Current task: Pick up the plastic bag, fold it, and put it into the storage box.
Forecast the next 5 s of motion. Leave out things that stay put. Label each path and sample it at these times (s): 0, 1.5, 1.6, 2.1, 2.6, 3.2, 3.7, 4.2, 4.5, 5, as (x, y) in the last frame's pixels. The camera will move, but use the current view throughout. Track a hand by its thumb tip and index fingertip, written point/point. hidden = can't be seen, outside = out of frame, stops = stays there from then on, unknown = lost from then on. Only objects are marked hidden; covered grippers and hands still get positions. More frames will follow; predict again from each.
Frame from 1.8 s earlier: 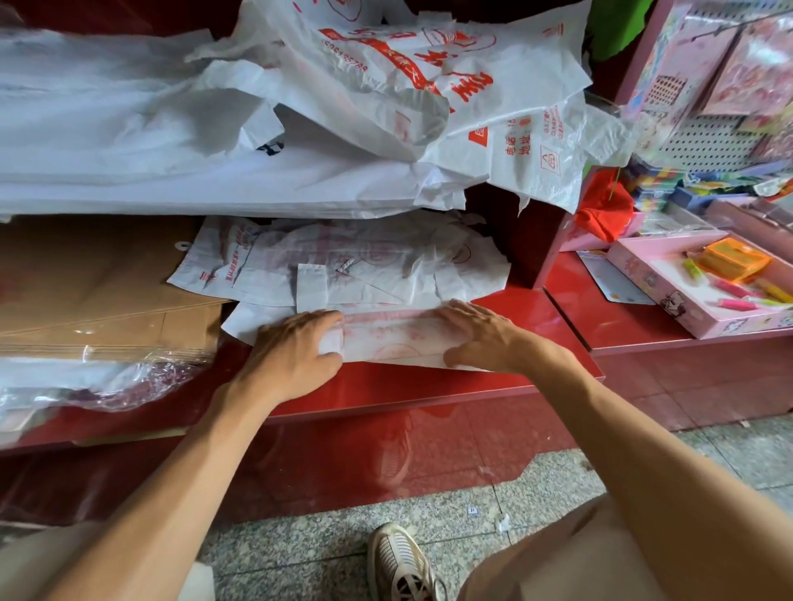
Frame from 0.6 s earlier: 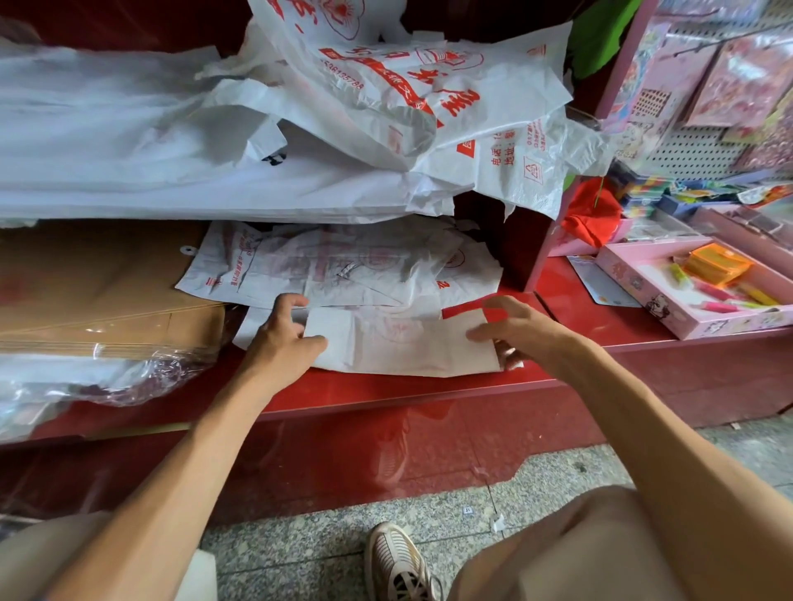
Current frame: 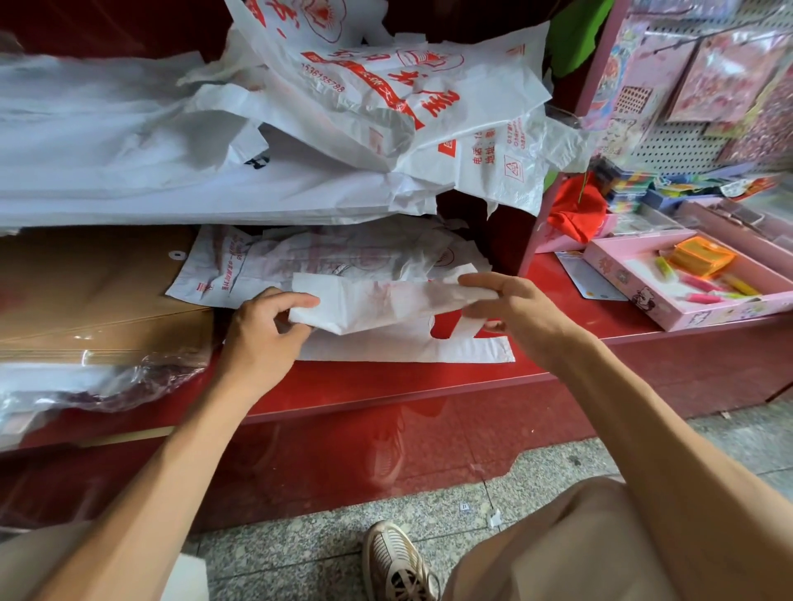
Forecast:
white plastic bag with red print: (390, 304) (383, 333) (381, 334) (380, 347) (378, 344) (383, 348) (382, 339) (198, 349) outside hidden
left hand: (306, 325)/(319, 303) (361, 358)/(341, 383) (360, 357)/(341, 381) (385, 398)/(375, 362) (366, 363)/(351, 339) (374, 347)/(351, 371) (370, 336)/(354, 333) (170, 336)/(178, 332) outside unknown
right hand: (467, 316)/(454, 291) (404, 341)/(418, 351) (404, 342)/(417, 344) (400, 395)/(380, 344) (404, 354)/(393, 318) (413, 332)/(403, 319) (391, 323)/(394, 301) (240, 334)/(244, 324) outside outside

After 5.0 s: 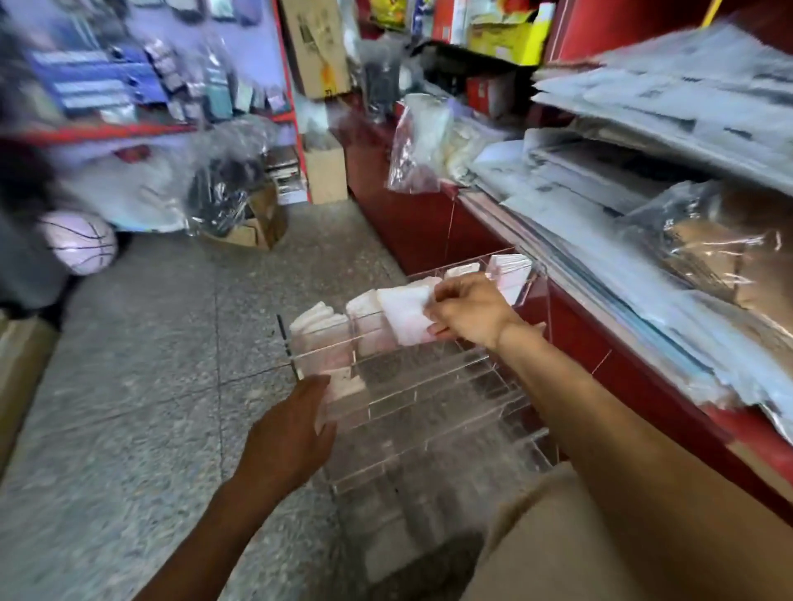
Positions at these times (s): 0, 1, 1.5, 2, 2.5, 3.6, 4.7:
white plastic bag with red print: (409, 312) (390, 381) (394, 382) hidden hidden hidden hidden
left hand: (337, 425)/(326, 381) (353, 428)/(339, 382) (462, 485)/(460, 425) outside outside outside outside
right hand: (428, 312)/(431, 312) (404, 368)/(402, 358) (567, 320)/(605, 274) outside outside outside unknown

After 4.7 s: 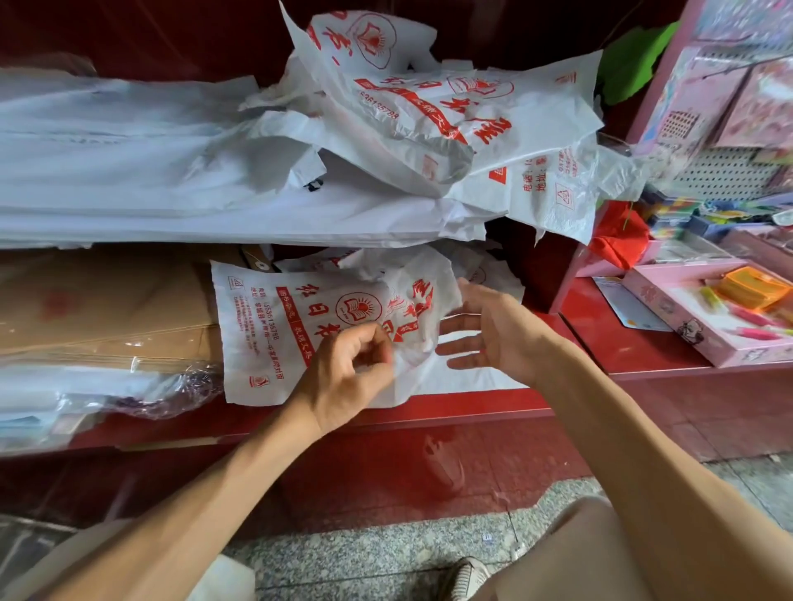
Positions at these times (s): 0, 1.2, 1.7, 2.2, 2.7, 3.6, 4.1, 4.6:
white plastic bag with red print: (335, 325) (450, 402) (438, 411) (426, 401) (413, 377) (394, 342) stops
left hand: (395, 369)/(392, 374) (380, 318)/(382, 301) (356, 344)/(353, 321) (349, 320)/(345, 282) (372, 345)/(376, 330) (343, 415)/(380, 369) (322, 379)/(318, 344) (353, 373)/(373, 347)
right hand: (454, 285)/(437, 320) (496, 348)/(490, 344) (468, 325)/(469, 318) (454, 331)/(452, 318) (463, 309)/(466, 300) (485, 384)/(471, 386) (477, 357)/(491, 362) (451, 369)/(439, 363)

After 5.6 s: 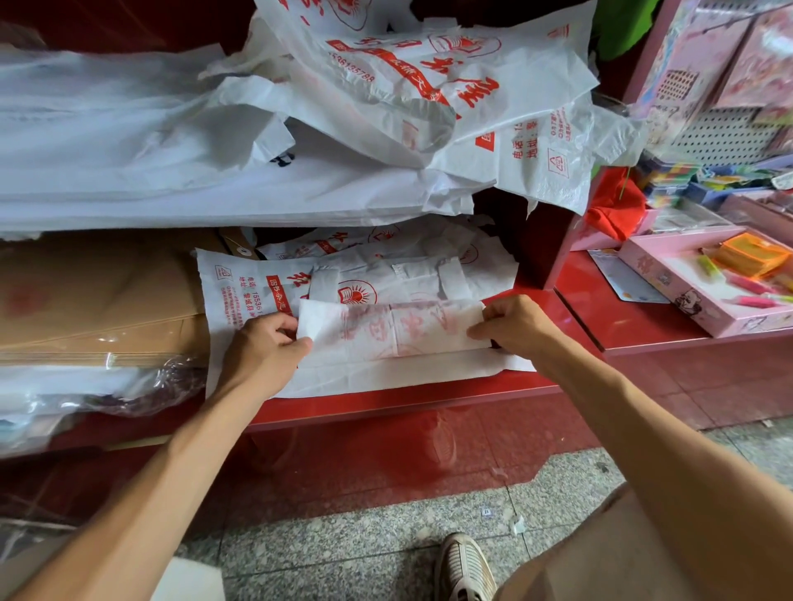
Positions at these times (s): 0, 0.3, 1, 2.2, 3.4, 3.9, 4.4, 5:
white plastic bag with red print: (390, 322) (392, 323) (394, 312) (393, 295) (409, 322) (410, 334) (404, 339) (400, 330)
left hand: (312, 339)/(308, 333) (343, 327)/(310, 309) (331, 320)/(337, 324) (314, 313)/(317, 281) (371, 372)/(383, 344) (385, 355)/(379, 330) (377, 357)/(388, 342) (380, 372)/(374, 365)
right hand: (472, 339)/(483, 334) (484, 327)/(494, 303) (469, 319)/(464, 317) (476, 278)/(479, 272) (396, 415)/(373, 353) (431, 341)/(451, 360) (409, 394)/(406, 351) (411, 383)/(401, 344)

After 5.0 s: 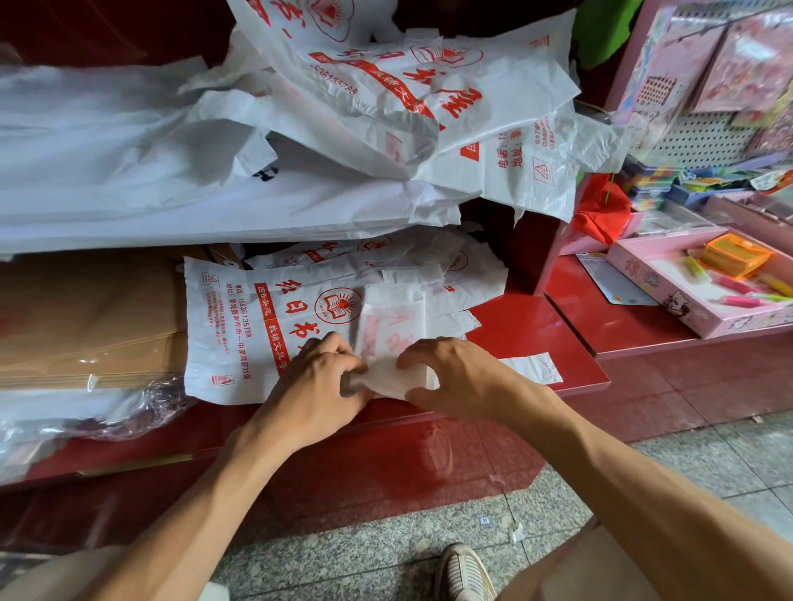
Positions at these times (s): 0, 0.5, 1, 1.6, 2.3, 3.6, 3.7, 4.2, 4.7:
white plastic bag with red print: (392, 341) (391, 357) (385, 351) (392, 339) outside outside outside hidden hidden
white plastic bag with red print: (295, 320) (295, 320) (295, 320) (295, 320) (295, 320) (295, 320) (295, 320) (295, 320) (311, 333)
left hand: (372, 384)/(366, 377) (368, 366)/(363, 333) (380, 363)/(366, 363) (380, 349)/(363, 337) outside outside outside (46, 562)/(84, 492) (246, 384)/(289, 356)
right hand: (404, 394)/(393, 355) (410, 352)/(413, 322) (414, 343)/(405, 330) (396, 339)/(419, 347) outside outside outside (182, 413)/(181, 356) (410, 381)/(393, 352)

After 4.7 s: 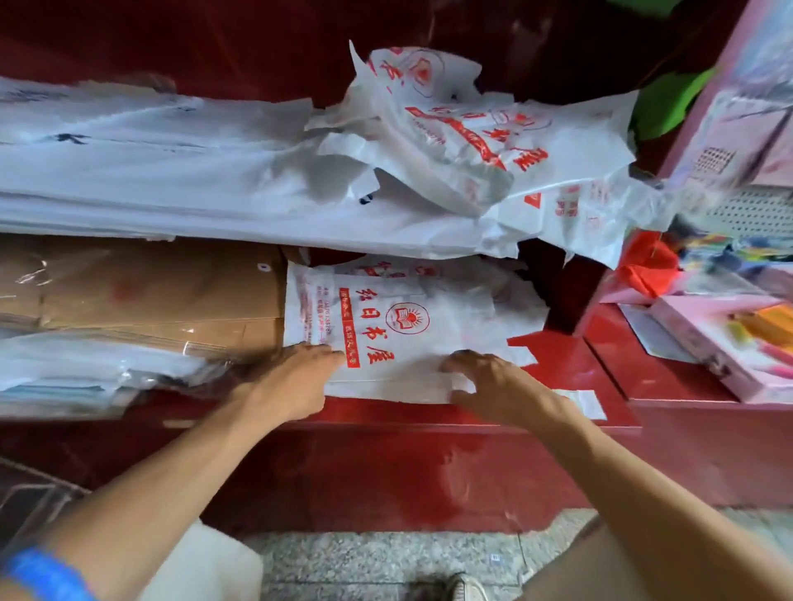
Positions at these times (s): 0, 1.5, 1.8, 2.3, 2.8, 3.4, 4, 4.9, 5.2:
white plastic bag with red print: (384, 328) (431, 385) (431, 362) (432, 364) (430, 362) (434, 364) (434, 371) (428, 347) (427, 343)
left hand: (308, 370)/(345, 353) (422, 471)/(421, 374) (391, 448)/(422, 367) (370, 441)/(427, 374) (390, 430)/(422, 389) (400, 378)/(398, 392) (340, 427)/(413, 377) (391, 386)/(383, 362) (394, 374)/(400, 360)
right hand: (449, 393)/(435, 365) (465, 400)/(442, 375) (498, 363)/(516, 363) (513, 371)/(497, 353) (452, 317)/(443, 306) (472, 422)/(452, 377) (508, 423)/(475, 367) (496, 366)/(509, 370) (457, 377)/(446, 372)

